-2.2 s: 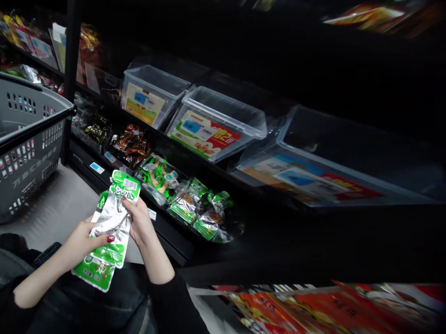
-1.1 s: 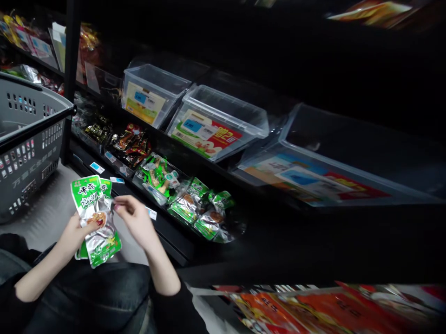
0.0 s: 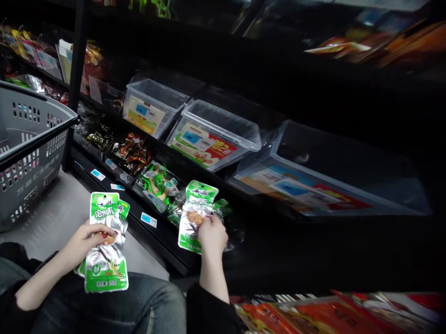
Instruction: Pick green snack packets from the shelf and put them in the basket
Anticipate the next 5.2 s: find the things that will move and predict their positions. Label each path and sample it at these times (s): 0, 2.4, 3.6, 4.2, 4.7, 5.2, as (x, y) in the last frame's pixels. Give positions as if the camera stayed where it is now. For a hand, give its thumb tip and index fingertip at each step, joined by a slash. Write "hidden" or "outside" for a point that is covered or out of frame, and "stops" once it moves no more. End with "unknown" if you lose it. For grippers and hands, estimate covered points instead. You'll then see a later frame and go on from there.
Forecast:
bunch of green snack packets: (105, 241) (107, 248) (115, 258) (109, 253) (103, 266) (117, 257)
green and silver snack packet: hidden hidden (133, 239) (127, 231) (144, 254) (130, 242)
left hand: (106, 235)/(114, 231) (113, 248)/(116, 226) (123, 258)/(117, 265) (118, 246)/(104, 258) (120, 249)/(122, 252) (122, 255)/(119, 259)
right hand: (205, 212)/(199, 211) (112, 224)/(112, 212) (153, 200)/(138, 199) (136, 204)/(136, 197) (149, 204)/(143, 213) (170, 200)/(145, 196)

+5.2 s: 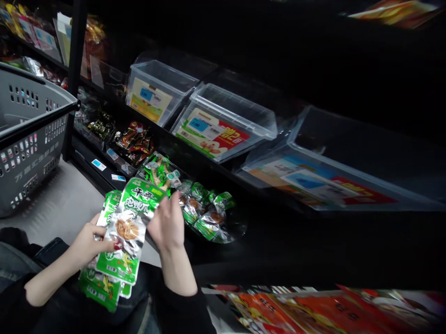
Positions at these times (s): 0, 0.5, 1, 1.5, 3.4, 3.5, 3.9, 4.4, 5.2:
bunch of green snack packets: (116, 245) (110, 235) (94, 210) (101, 217) (98, 218) (97, 220) (102, 224) (105, 225) (104, 233)
green and silver snack packet: (130, 230) (114, 234) (126, 208) (138, 207) (175, 225) hidden hidden hidden hidden
left hand: (121, 243)/(118, 246) (113, 228)/(112, 222) (101, 213)/(102, 212) (101, 220)/(97, 205) (93, 221)/(92, 208) (92, 220)/(92, 208) (97, 223)/(97, 212) (112, 230)/(110, 216) (116, 239)/(115, 214)
right hand: (172, 189)/(146, 185) (120, 203)/(124, 195) (130, 197)/(130, 191) (140, 196)/(140, 195) (160, 209)/(156, 215) unknown

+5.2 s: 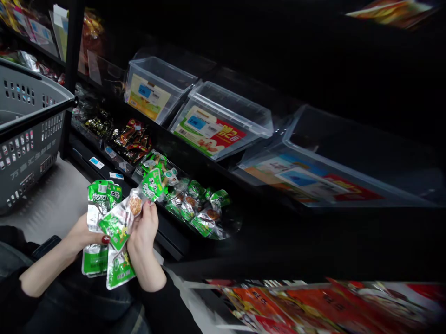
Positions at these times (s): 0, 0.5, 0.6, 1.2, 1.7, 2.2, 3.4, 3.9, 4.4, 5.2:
bunch of green snack packets: (102, 230) (105, 234) (105, 230) (98, 222) (94, 216) (96, 217) (95, 217) (98, 217) (101, 221) (92, 216)
green and silver snack packet: (132, 208) (138, 205) (140, 205) (123, 211) (137, 201) (164, 227) (148, 207) (119, 217) hidden hidden
left hand: (113, 236)/(113, 211) (118, 246)/(113, 216) (116, 243)/(110, 217) (106, 214)/(106, 212) (103, 214)/(101, 210) (104, 215)/(102, 212) (97, 213)/(95, 209) (97, 218)/(92, 208) (108, 223)/(107, 216) (92, 201)/(92, 209)
right hand: (145, 199)/(144, 200) (152, 204)/(152, 204) (156, 200)/(156, 200) (131, 196)/(129, 195) (148, 193)/(147, 198) (158, 200)/(149, 205) (157, 193)/(156, 199) (125, 202)/(121, 209) (109, 211)/(112, 211) (143, 196)/(144, 201)

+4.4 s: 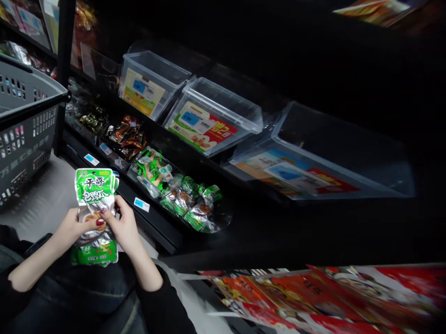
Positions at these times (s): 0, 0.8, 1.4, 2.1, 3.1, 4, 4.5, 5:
bunch of green snack packets: (95, 217) (87, 213) (90, 216) (94, 222) (94, 216) (87, 215) (85, 210) (88, 216)
green and silver snack packet: hidden (124, 202) (163, 210) (144, 201) hidden hidden hidden hidden
green and silver snack packet: hidden hidden hidden hidden hidden hidden (130, 207) (155, 208)
left hand: (103, 219)/(101, 213) (86, 198)/(87, 206) (89, 199)/(91, 205) (93, 206)/(91, 213) (95, 212)/(92, 220) (91, 203)/(87, 209) (87, 200)/(92, 196) (93, 204)/(76, 175)
right hand: (103, 207)/(106, 207) (137, 192)/(139, 196) (163, 196)/(153, 194) (153, 188)/(152, 195) (106, 207)/(105, 204) (113, 205)/(109, 199) (134, 194)/(131, 196) (147, 194)/(141, 198)

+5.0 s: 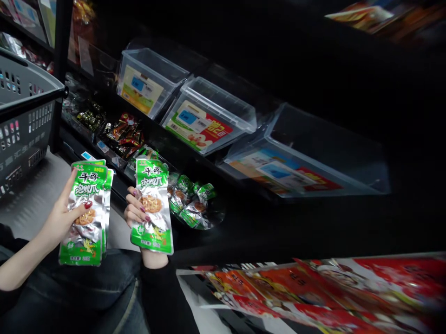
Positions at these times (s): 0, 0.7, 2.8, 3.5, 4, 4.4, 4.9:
bunch of green snack packets: (86, 213) (85, 220) (92, 226) (94, 219) (87, 214) (89, 223) (90, 224)
green and silver snack packet: (153, 205) (142, 204) hidden hidden hidden hidden hidden
left hand: (91, 201)/(73, 172) (85, 208)/(83, 203) (103, 221)/(102, 206) (92, 202)/(99, 202) (89, 204)/(91, 199) (94, 209)/(94, 203) (91, 214)/(96, 209)

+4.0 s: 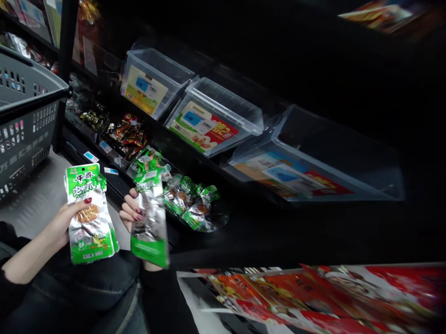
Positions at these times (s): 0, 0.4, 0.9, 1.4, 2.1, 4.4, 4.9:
bunch of green snack packets: (90, 214) (91, 223) (92, 224) (101, 230) (98, 224) (102, 228) (105, 230)
green and silver snack packet: (151, 218) (156, 216) (146, 217) (118, 226) hidden hidden hidden
left hand: (91, 204)/(93, 199) (97, 209)/(96, 204) (94, 214)/(99, 209) (102, 225)/(101, 221) (106, 220)/(105, 210) (100, 212)/(100, 211) (97, 216)/(97, 216)
right hand: (139, 193)/(137, 196) (148, 194)/(144, 198) (137, 195)/(136, 198) (108, 202)/(107, 206) (116, 204)/(118, 204) unknown

